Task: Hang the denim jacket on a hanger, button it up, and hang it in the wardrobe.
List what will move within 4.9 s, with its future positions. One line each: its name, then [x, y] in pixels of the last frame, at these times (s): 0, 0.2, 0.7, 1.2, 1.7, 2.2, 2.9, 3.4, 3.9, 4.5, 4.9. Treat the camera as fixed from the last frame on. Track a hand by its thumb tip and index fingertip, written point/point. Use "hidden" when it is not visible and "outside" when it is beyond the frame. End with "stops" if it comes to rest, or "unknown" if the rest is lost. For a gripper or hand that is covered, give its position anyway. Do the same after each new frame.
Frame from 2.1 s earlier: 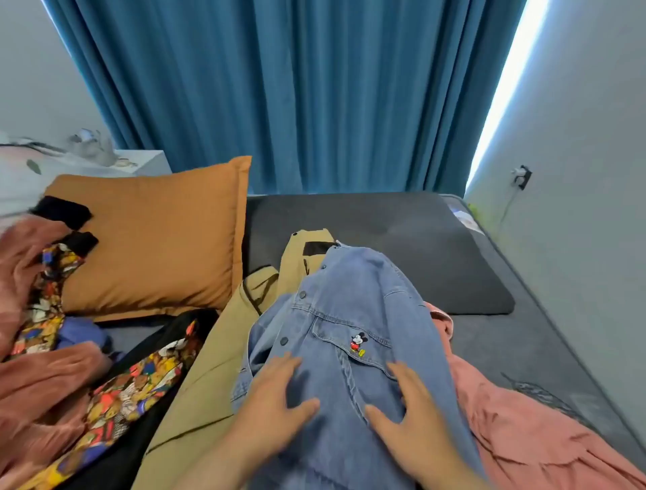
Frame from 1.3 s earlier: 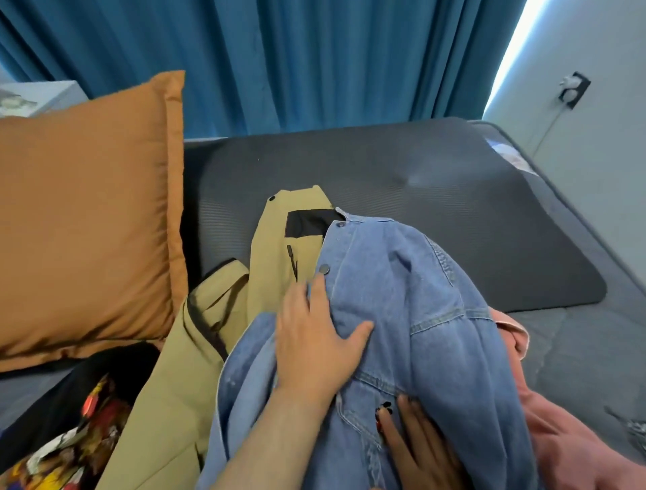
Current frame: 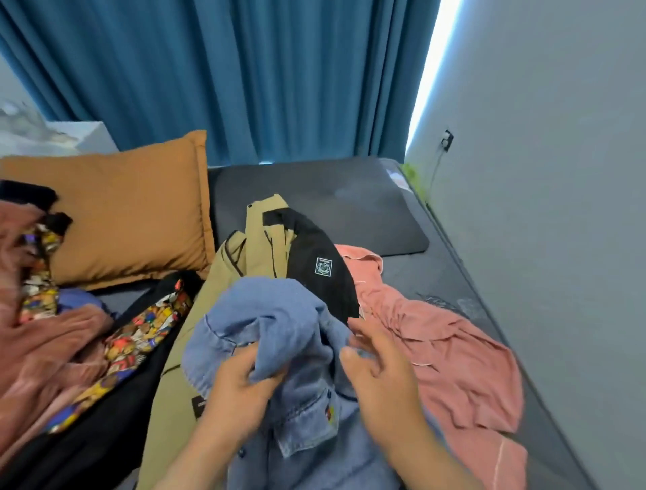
blue denim jacket: [298, 389] [298, 367] hidden hidden hidden hidden hidden hidden hidden hidden hidden
left hand: [283, 358]/[281, 377] [298, 391]/[329, 390] unknown
right hand: [339, 352]/[342, 327] [365, 266]/[322, 265] unknown

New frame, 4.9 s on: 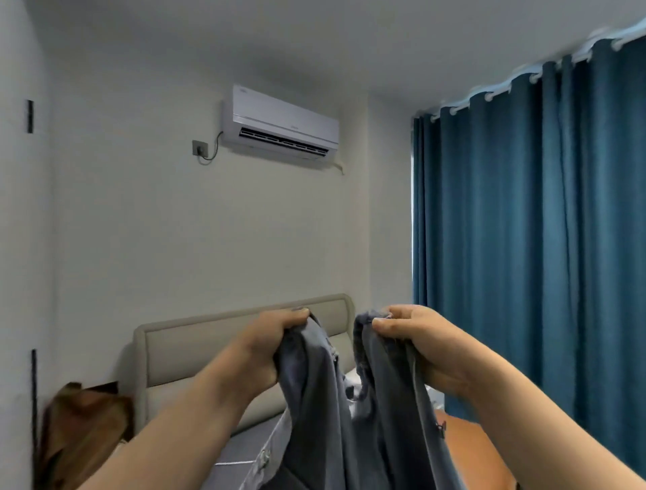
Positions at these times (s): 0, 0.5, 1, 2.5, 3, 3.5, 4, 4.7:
blue denim jacket: [358, 419] [107, 419] outside [27, 427] [35, 424] [56, 416] [80, 410] [80, 409]
grey wardrobe door with black handle: [14, 333] [14, 333] [14, 333] [5, 348] [3, 349] [29, 342] [70, 335] [82, 336]
left hand: [309, 318]/[316, 331] [124, 392]/[144, 355] outside outside outside [6, 412]/[17, 401] [34, 400]/[35, 391] [43, 392]/[46, 388]
right hand: [370, 329]/[365, 336] [160, 368]/[127, 360] [40, 408]/outside outside outside [44, 387]/[56, 388] [96, 368]/[91, 360] [128, 357]/[126, 351]

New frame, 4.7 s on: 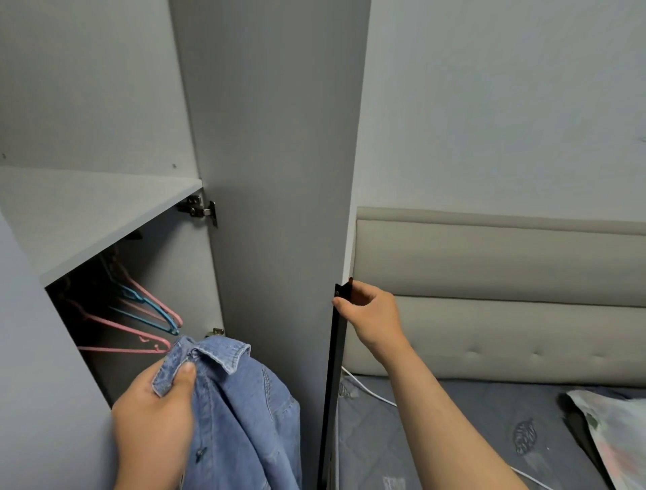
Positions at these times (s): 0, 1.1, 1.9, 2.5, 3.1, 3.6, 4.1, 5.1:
blue denim jacket: [240, 424] [217, 412] [192, 355] [182, 352] [202, 372] [207, 473] outside outside
pink plastic hanger: [139, 291] [139, 291] [138, 289] [146, 281] [183, 271] [208, 325] [275, 438] hidden
left hand: [186, 359]/[190, 354] [178, 367]/[186, 366] [151, 340]/[154, 324] [145, 345]/[149, 327] [162, 348]/[163, 335] [181, 408]/[186, 391] outside outside
right hand: [335, 301]/[333, 287] [201, 315]/[189, 310] [154, 305]/[154, 298] [172, 298]/[162, 300] [227, 311]/[218, 313] [235, 399]/[221, 391] outside unknown

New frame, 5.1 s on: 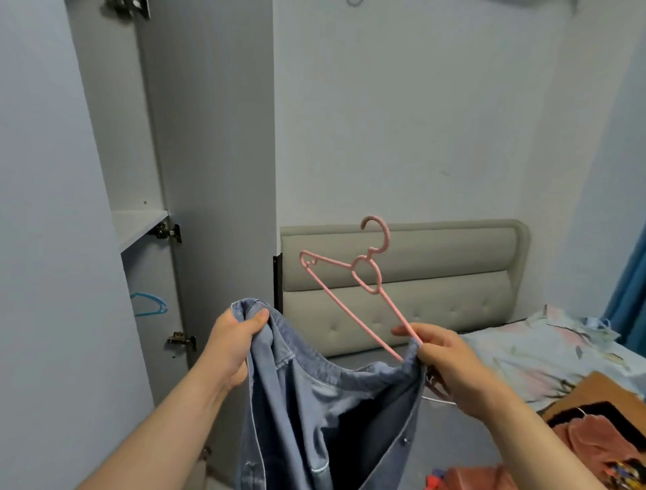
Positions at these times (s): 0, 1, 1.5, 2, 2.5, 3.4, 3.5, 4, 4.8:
blue denim jacket: [323, 419] [406, 387] [423, 355] [482, 304] [498, 268] [467, 270] [466, 268] [445, 256] [525, 292]
pink plastic hanger: [365, 293] [462, 264] [460, 229] [528, 138] [450, 189] [541, 157] [534, 163] [519, 190] [608, 166]
left hand: [265, 311]/[265, 308] [348, 240]/[323, 243] [350, 219]/[320, 232] [385, 177]/[359, 196] [344, 182]/[322, 186] [388, 161]/[361, 165] [374, 139]/[361, 155] [388, 18]/[361, 30] [364, 233]/[388, 244]
right hand: [417, 355]/[389, 336] [577, 298]/[516, 287] [573, 261]/[539, 245] outside outside [524, 156]/[522, 186] [529, 155]/[528, 183] [532, 178]/[556, 195] [604, 162]/[628, 193]

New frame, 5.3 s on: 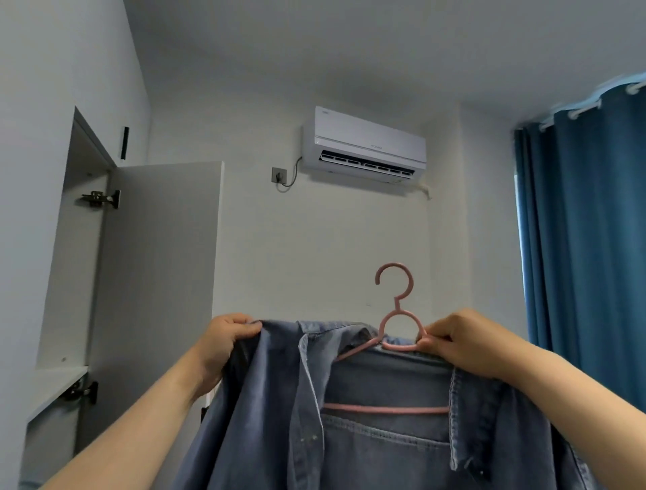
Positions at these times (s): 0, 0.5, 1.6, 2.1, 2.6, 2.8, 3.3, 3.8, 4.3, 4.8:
blue denim jacket: [378, 419] [393, 420] [385, 419] [376, 419] [364, 418] [373, 420] [377, 419] [373, 422] [397, 431] [414, 479]
pink plastic hanger: [399, 352] [386, 334] [367, 343] [364, 349] [348, 347] [356, 347] [361, 341] [370, 351] [383, 348] [404, 397]
left hand: [266, 330]/[260, 340] [325, 374]/[317, 361] [349, 332]/[339, 328] [346, 338]/[343, 332] [330, 340]/[330, 337] [340, 340]/[339, 338] [351, 331]/[333, 334] [347, 327]/[339, 338] [339, 323]/[333, 349] [366, 393]/[365, 397]
right hand: [414, 341]/[423, 348] [398, 324]/[403, 336] [438, 330]/[434, 344] [416, 377]/[440, 383] [439, 366]/[429, 367] [439, 365]/[435, 362] [412, 318]/[412, 320] [401, 349]/[414, 362] [416, 327]/[448, 352] [445, 348]/[453, 366]

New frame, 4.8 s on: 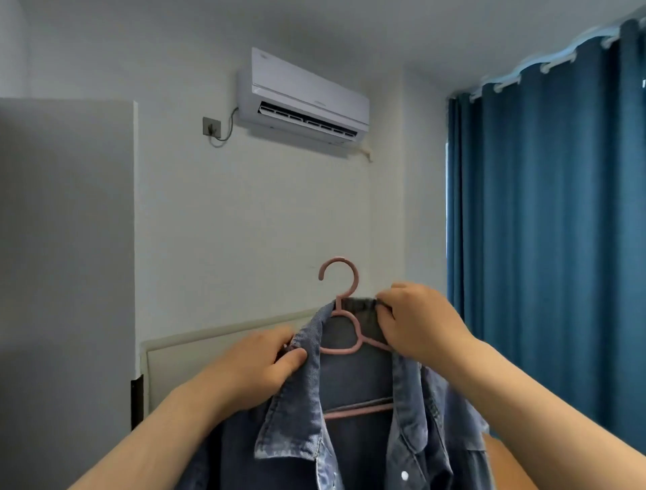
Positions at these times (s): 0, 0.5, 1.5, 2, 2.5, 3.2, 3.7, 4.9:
blue denim jacket: [348, 419] [358, 450] hidden hidden outside outside outside outside
pink plastic hanger: [341, 349] [349, 391] hidden hidden outside outside outside outside
left hand: [305, 348]/[304, 353] [308, 391]/[328, 378] unknown
right hand: [379, 301]/[386, 316] [419, 404]/[433, 411] unknown

